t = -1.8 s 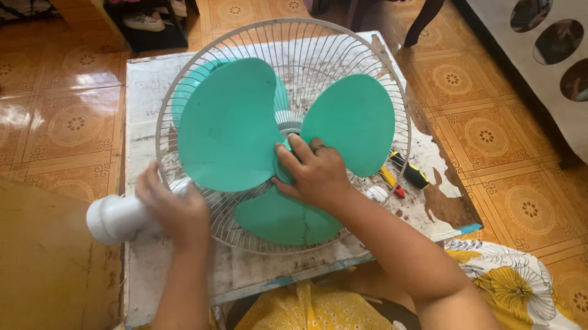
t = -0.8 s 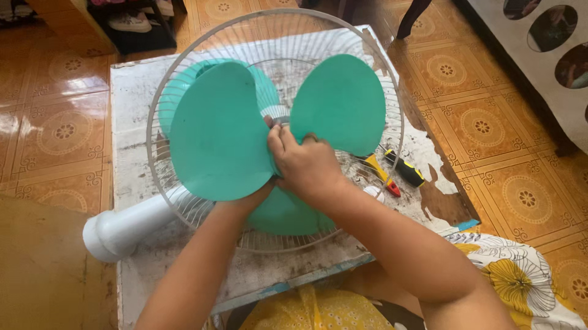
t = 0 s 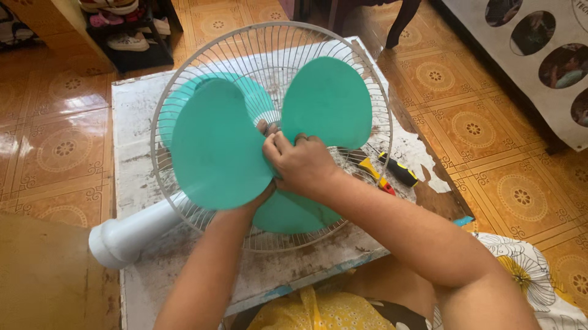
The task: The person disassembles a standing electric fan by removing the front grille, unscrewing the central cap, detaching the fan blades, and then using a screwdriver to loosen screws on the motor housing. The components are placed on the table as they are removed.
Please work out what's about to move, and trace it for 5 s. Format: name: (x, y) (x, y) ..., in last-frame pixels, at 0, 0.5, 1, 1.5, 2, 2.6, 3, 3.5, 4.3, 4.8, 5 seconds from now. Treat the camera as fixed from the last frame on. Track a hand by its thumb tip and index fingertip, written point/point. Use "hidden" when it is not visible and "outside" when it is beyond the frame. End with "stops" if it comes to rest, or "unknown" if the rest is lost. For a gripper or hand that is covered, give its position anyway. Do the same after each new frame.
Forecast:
teal three-blade fan propeller: (280, 156) (284, 157) (292, 157) (291, 157) (290, 154) (287, 155) (287, 154) (287, 155) (285, 172) (288, 168) (293, 166)
round wire rear grille: (272, 130) (277, 136) (272, 131) (273, 129) (274, 127) (272, 127) (269, 133) (272, 130) (260, 150) (261, 146) (266, 145)
white fan motor and stand: (179, 204) (180, 204) (180, 203) (181, 201) (179, 199) (174, 194) (174, 196) (178, 194) (151, 239) (111, 275) (150, 256)
left hand: (280, 157)/(272, 124) (275, 160)/(276, 132) (286, 168)/(276, 125) (290, 159)/(284, 128) (280, 148)/(276, 123) (252, 150)/(256, 124) (273, 161)/(264, 132) (277, 172)/(271, 141) (208, 216)/(203, 186) (201, 200)/(190, 174) (265, 188)/(254, 165)
right hand: (283, 177)/(274, 140) (282, 165)/(272, 145) (302, 181)/(322, 133) (283, 181)/(296, 134) (279, 177)/(294, 134) (285, 180)/(283, 140) (281, 182)/(273, 136) (289, 179)/(286, 136) (298, 212)/(289, 193) (306, 190)/(291, 176) (308, 189)/(293, 176)

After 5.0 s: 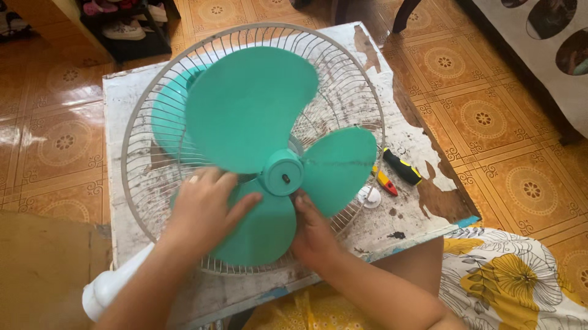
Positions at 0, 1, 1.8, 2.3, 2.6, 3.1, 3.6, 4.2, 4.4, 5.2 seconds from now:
teal three-blade fan propeller: (283, 174) (278, 173) (278, 167) (282, 166) (280, 169) (281, 162) (282, 167) (281, 178) (279, 171) (282, 179)
round wire rear grille: (255, 151) (260, 144) (259, 145) (260, 146) (255, 149) (249, 145) (251, 149) (251, 161) (249, 155) (238, 137)
white fan motor and stand: (133, 270) (115, 251) (188, 240) (196, 247) (197, 253) (195, 262) (192, 281) outside stops
left hand: (252, 199)/(241, 175) (256, 189)/(249, 166) (278, 179)/(255, 168) (289, 179)/(258, 169) (284, 181)/(255, 171) (284, 176)/(256, 173) (277, 176)/(260, 172) (218, 186)/(206, 168) (206, 172)/(203, 153) (252, 154)/(249, 113)
right hand: (299, 197)/(284, 182) (312, 187)/(280, 177) (287, 173)/(269, 177) (291, 171)/(273, 177) (288, 171)/(272, 174) (288, 166)/(276, 179) (284, 173)/(270, 177) (308, 210)/(304, 188) (302, 182)/(277, 178) (298, 188)/(269, 168)

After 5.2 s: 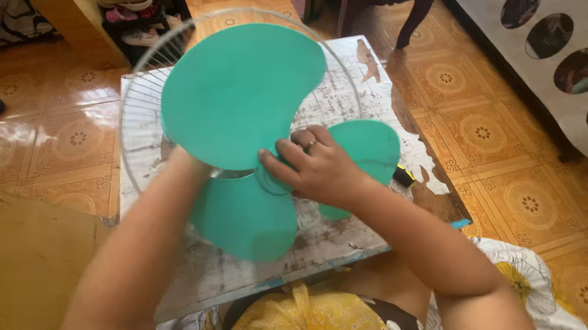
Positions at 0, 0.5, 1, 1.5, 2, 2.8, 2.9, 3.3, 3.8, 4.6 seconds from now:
teal three-blade fan propeller: (278, 167) (317, 185) (357, 184) (413, 135) (396, 62) (304, 85) (305, 90) (298, 90) stops
round wire rear grille: (241, 130) (243, 136) (244, 142) (247, 140) (235, 149) (243, 152) (243, 150) (242, 142) (252, 145) (269, 149)
white fan motor and stand: (114, 278) (114, 278) (213, 203) (207, 192) (187, 178) (190, 174) (189, 175) (180, 180) (187, 188) (190, 198)
white plastic grille lock nut: hidden hidden hidden (254, 149) (254, 149) (254, 149) (254, 149) (254, 149) (254, 149) (275, 158)
left hand: (252, 145)/(252, 109) (245, 174)/(250, 129) (278, 222)/(268, 203) (288, 246)/(288, 238) (279, 247)/(276, 235) (298, 248)/(300, 230) (298, 245)/(299, 230) (212, 219)/(210, 215) (157, 205)/(137, 186) (271, 206)/(250, 167)
right hand: (292, 176)/(266, 154) (328, 215)/(312, 170) (350, 209)/(367, 162) (394, 152)/(432, 128) (376, 79)/(407, 53) (307, 103)/(315, 86) (311, 100)/(316, 89) (391, 144)/(398, 140) (355, 181)/(363, 166) (264, 177)/(279, 143)

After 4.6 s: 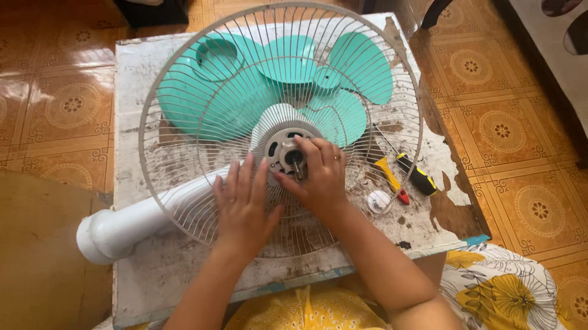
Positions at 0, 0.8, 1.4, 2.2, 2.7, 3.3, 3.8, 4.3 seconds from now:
left hand: (281, 206)/(262, 163) (299, 197)/(265, 156) (298, 200)/(262, 157) (296, 194)/(259, 155) (296, 203)/(258, 162) (292, 194)/(269, 157) (296, 175)/(300, 145) (295, 180)/(284, 154)
right hand: (277, 175)/(299, 140) (284, 171)/(279, 148) (295, 172)/(280, 148) (270, 179)/(295, 138) (280, 170)/(281, 145) (309, 174)/(300, 140) (301, 179)/(319, 145) (301, 179)/(324, 147)

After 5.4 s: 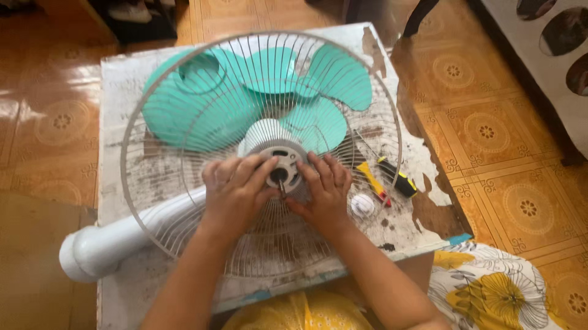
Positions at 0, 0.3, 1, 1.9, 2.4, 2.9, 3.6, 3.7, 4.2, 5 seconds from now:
left hand: (275, 190)/(272, 161) (281, 184)/(260, 176) (274, 191)/(284, 158) (288, 195)/(263, 189) (279, 193)/(272, 162) (284, 188)/(265, 171) (281, 194)/(271, 166) (282, 195)/(268, 170) (271, 193)/(255, 189) (252, 193)/(245, 187)
right hand: (285, 194)/(301, 160) (286, 194)/(298, 166) (286, 200)/(303, 169) (294, 199)/(289, 166) (290, 190)/(282, 161) (293, 190)/(298, 167) (301, 196)/(300, 170) (303, 197)/(299, 172) (288, 193)/(276, 166) (262, 195)/(275, 163)

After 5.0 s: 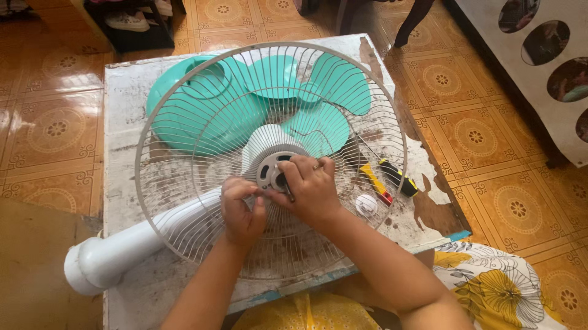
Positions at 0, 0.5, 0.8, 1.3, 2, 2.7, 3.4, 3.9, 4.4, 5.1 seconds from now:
round wire rear grille: (276, 165) (277, 162) (277, 163) (283, 163) (282, 163) (286, 171) (286, 171) (284, 173) (285, 178) (292, 188)
white plastic grille lock nut: (283, 180) (282, 180) (285, 180) (288, 177) (291, 180) (289, 190) (292, 191) (294, 192) (297, 198) (298, 217)
left hand: (258, 195)/(253, 188) (259, 193)/(253, 184) (257, 196)/(248, 185) (263, 195)/(256, 184) (282, 197)/(280, 167) (292, 205)/(277, 190) (295, 203)/(278, 197) (295, 206)/(283, 199) (299, 212)/(299, 185) (299, 239)/(296, 204)
right hand: (268, 197)/(281, 166) (284, 196)/(272, 197) (281, 204)/(288, 162) (292, 198)/(276, 195) (304, 190)/(307, 171) (304, 201)/(304, 182) (306, 211)/(312, 188) (390, 200)/(394, 179) (391, 202)/(388, 186) (400, 215)/(397, 198)

